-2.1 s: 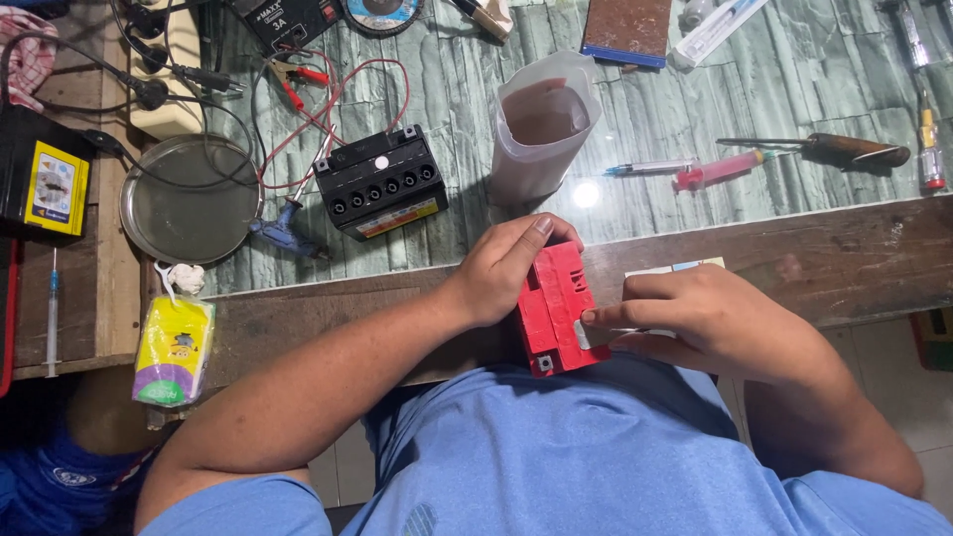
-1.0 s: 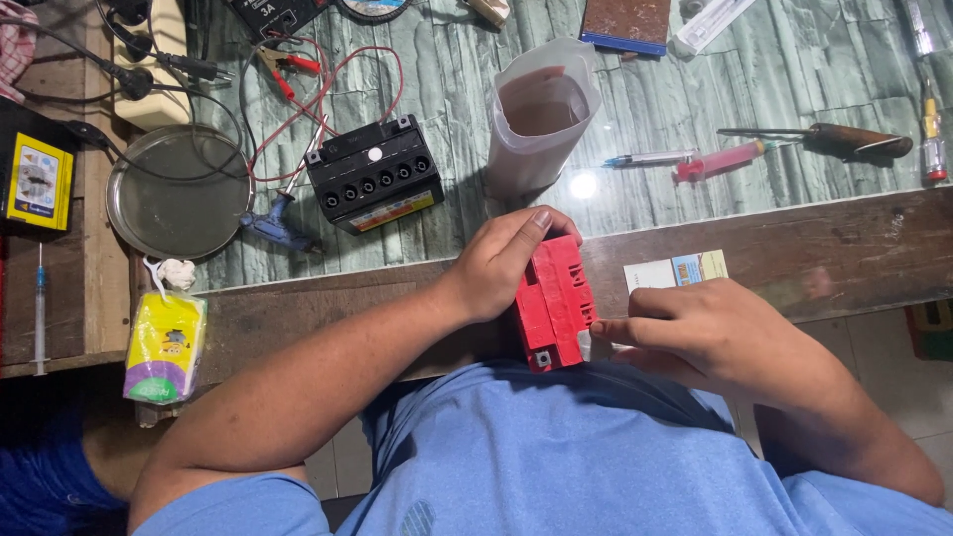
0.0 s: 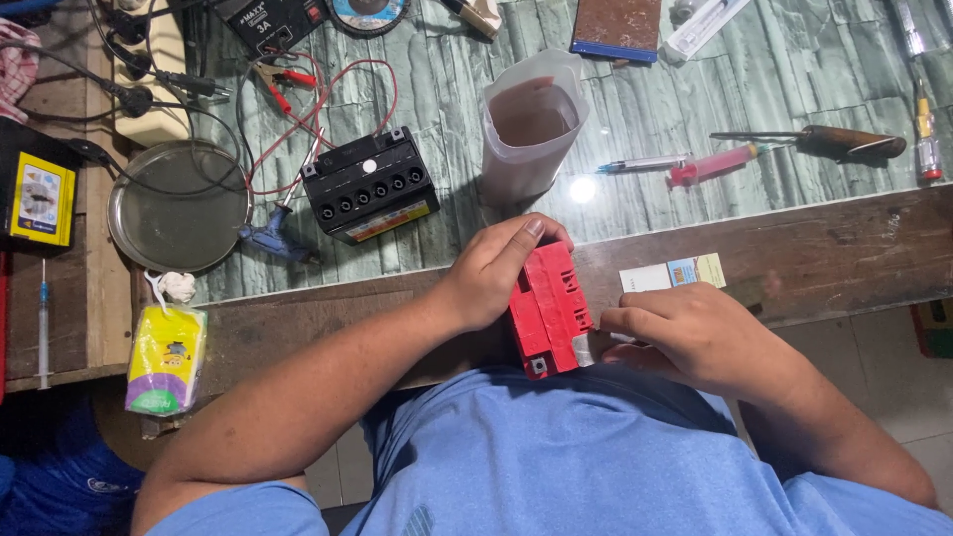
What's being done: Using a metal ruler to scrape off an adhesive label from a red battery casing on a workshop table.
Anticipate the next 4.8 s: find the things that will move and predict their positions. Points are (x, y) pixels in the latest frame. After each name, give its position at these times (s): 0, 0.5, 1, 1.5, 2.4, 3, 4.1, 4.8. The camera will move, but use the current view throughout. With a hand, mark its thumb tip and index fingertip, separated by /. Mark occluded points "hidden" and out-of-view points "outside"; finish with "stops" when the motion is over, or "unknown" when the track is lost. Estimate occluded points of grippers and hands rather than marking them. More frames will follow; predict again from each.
red battery: (551, 310) (550, 309) (549, 313) (529, 310) (542, 306) (550, 300) (566, 296) (565, 297)
long metal ruler: (681, 316) (666, 318) (660, 319) (671, 321) (635, 312) (630, 277) (773, 281) (722, 273)
left hand: (530, 216)/(569, 243) (528, 216)/(567, 244) (548, 246)/(547, 258) (491, 331)/(519, 269) (515, 393)/(551, 229) (554, 374)/(552, 220) (565, 287)/(564, 233) (564, 274)/(566, 236)
right hand: (609, 348)/(589, 327) (605, 345)/(587, 315) (636, 343)/(644, 309) (656, 354)/(658, 314) (609, 347)/(615, 315) (599, 300)/(600, 263) (627, 303)/(636, 288) (623, 305)/(623, 290)

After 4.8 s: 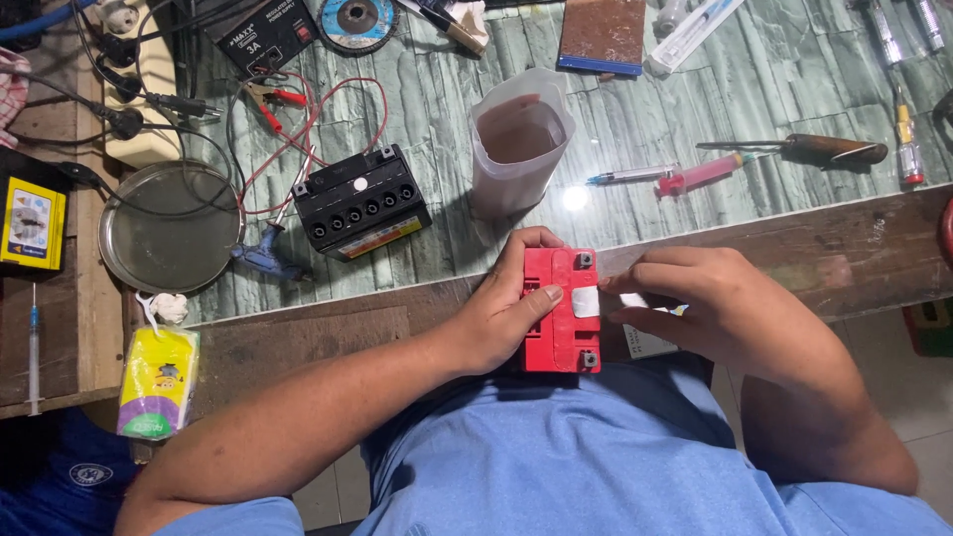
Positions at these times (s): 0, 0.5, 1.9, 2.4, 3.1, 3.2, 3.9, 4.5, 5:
long metal ruler: (712, 286) (697, 301) (744, 263) (756, 286) (694, 298) (695, 297) (743, 333) (761, 340) (695, 348)
left hand: (556, 289)/(557, 250) (554, 273)/(558, 253) (557, 297)/(558, 253) (556, 280)/(558, 254) (558, 280)/(557, 249) (558, 280)/(556, 248) (556, 276)/(555, 243) (552, 272)/(556, 243) (552, 269)/(555, 243)
right hand: (616, 318)/(615, 303) (631, 337)/(612, 299) (642, 292)/(620, 261) (651, 303)/(619, 264) (632, 316)/(616, 278) (632, 315)/(615, 277) (640, 351)/(627, 311) (641, 359)/(624, 313) (620, 358)/(639, 340)

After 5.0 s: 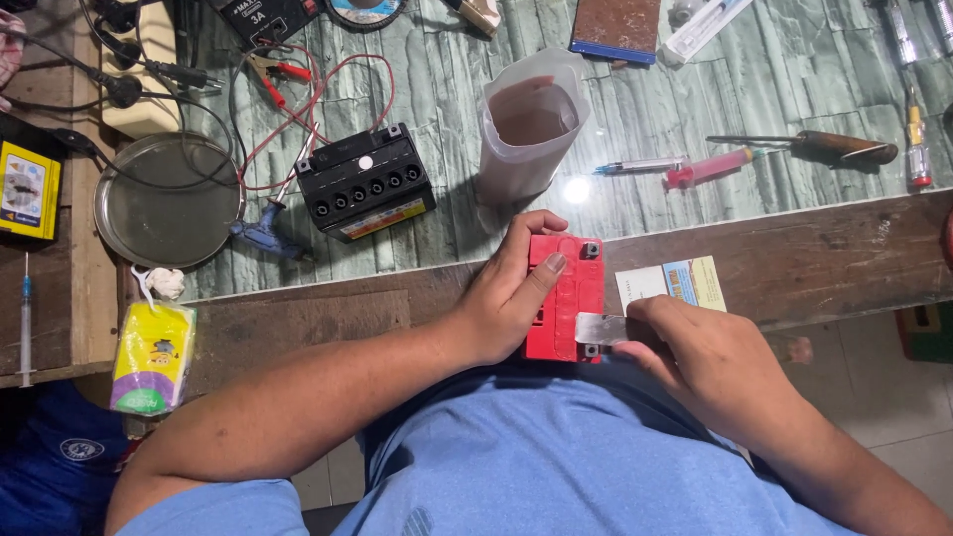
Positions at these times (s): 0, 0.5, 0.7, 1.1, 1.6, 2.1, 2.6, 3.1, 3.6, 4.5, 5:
red battery: (563, 299) (564, 299) (563, 299) (562, 301) (562, 300) (549, 304) (528, 311) (535, 319) (537, 321) (546, 316) (545, 315)
long metal ruler: (695, 341) (741, 335) (751, 345) (745, 350) (703, 341) (735, 335) (737, 323) (796, 268) (772, 243) (759, 278) (777, 404)
left hand: (556, 256)/(559, 231) (555, 259)/(558, 229) (556, 259)/(562, 234) (554, 257)/(561, 236) (559, 257)/(562, 239) (541, 270)/(539, 244) (497, 350)/(518, 243) (523, 366)/(513, 274) (534, 379)/(575, 287) (524, 345)/(583, 307) (529, 298)/(573, 279)
right hand: (619, 349)/(639, 331) (626, 355)/(639, 327) (626, 365)/(643, 330) (620, 364)/(644, 338) (616, 361)/(617, 330) (628, 362)/(619, 315) (632, 356)/(617, 303) outside/(942, 243) (811, 253)/(809, 222) (685, 302)/(680, 287) (687, 379)/(645, 396)

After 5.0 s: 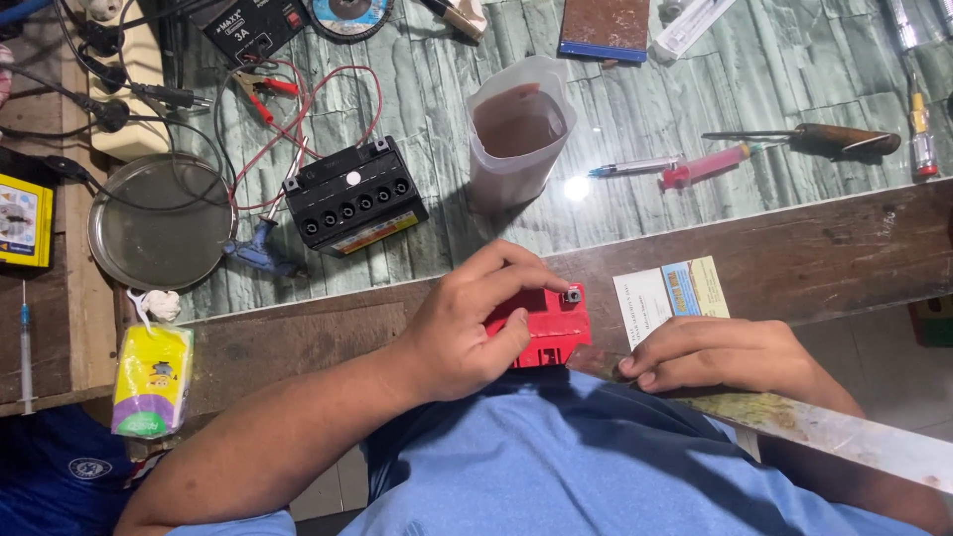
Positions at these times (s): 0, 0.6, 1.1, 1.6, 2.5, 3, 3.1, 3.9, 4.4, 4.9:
long metal ruler: (774, 415) (737, 447) (746, 433) (687, 458) (675, 463) (675, 464) (669, 463) (779, 383) (768, 385) (768, 395)
left hand: (520, 310)/(565, 289) (545, 319)/(569, 280) (552, 319)/(567, 275) (545, 315)/(566, 270) stops
right hand: (681, 391)/(640, 407) (622, 389)/(606, 385) (627, 376)/(620, 372) (614, 397)/(615, 392) (612, 399)/(615, 395) (609, 393)/(614, 390) (606, 394)/(611, 391) (705, 369)/(685, 353) (659, 392)/(656, 360) (653, 392)/(652, 366)

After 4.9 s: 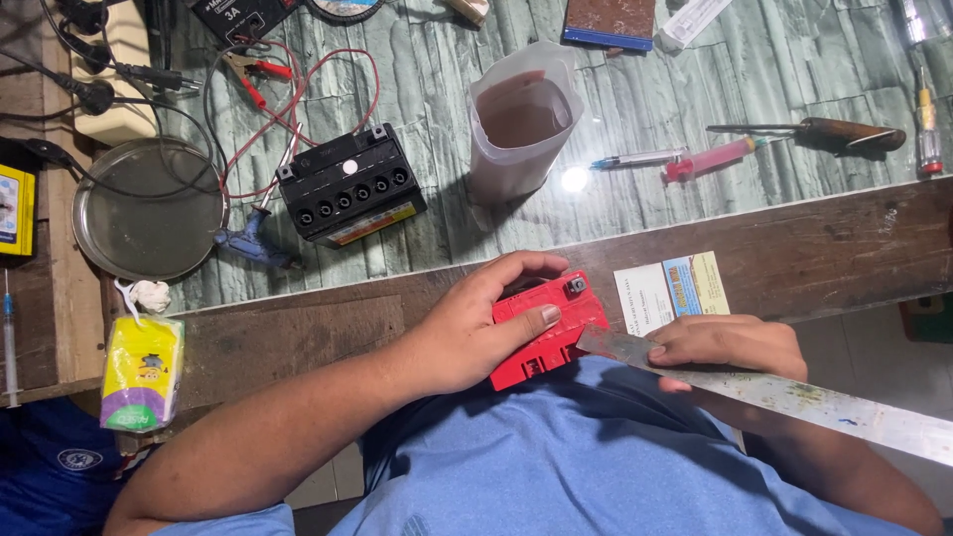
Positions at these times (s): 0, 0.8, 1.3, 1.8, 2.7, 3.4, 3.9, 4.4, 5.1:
red battery: (543, 329) (543, 330) (545, 331) (545, 330) (571, 320) (564, 312) (564, 303) stops
long metal ruler: (774, 393) (771, 397) (741, 444) (749, 453) (789, 412) (794, 338) (783, 207) (783, 232) (784, 278)
left hand: (550, 313)/(564, 268) (548, 314)/(565, 269) (551, 313)/(565, 267) (550, 312)/(566, 269) (569, 355)/(565, 247) (565, 385)/(572, 231) (578, 380)/(558, 227) stops
right hand: (657, 388)/(656, 362) (649, 391)/(645, 363) (638, 390)/(625, 377) (643, 386)/(626, 368) (683, 366)/(643, 340) (651, 307)/(625, 269) (636, 235)/(625, 243) (634, 256)/(612, 234) (626, 267)/(628, 259)

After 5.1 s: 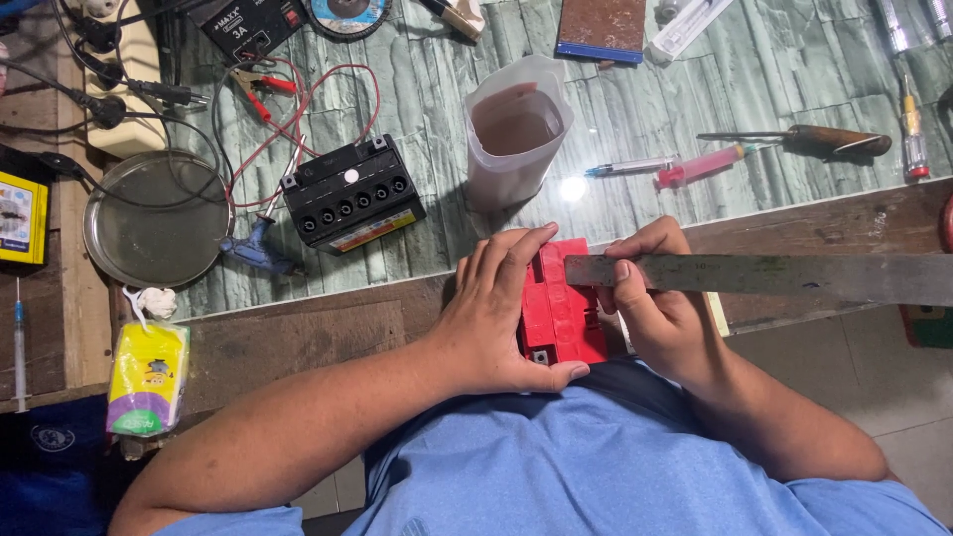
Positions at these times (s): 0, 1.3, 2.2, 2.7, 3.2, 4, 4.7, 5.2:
long metal ruler: (771, 275) (769, 290) (767, 250) (762, 230) (755, 210) (760, 227) (760, 228) (759, 236)
right hand: (619, 268)/(621, 260) (623, 269)/(621, 264) (623, 252)/(617, 257) (600, 250)/(606, 268) (598, 246)/(594, 266) (615, 246)/(606, 249) (613, 247)/(607, 254) (622, 249)/(615, 253)

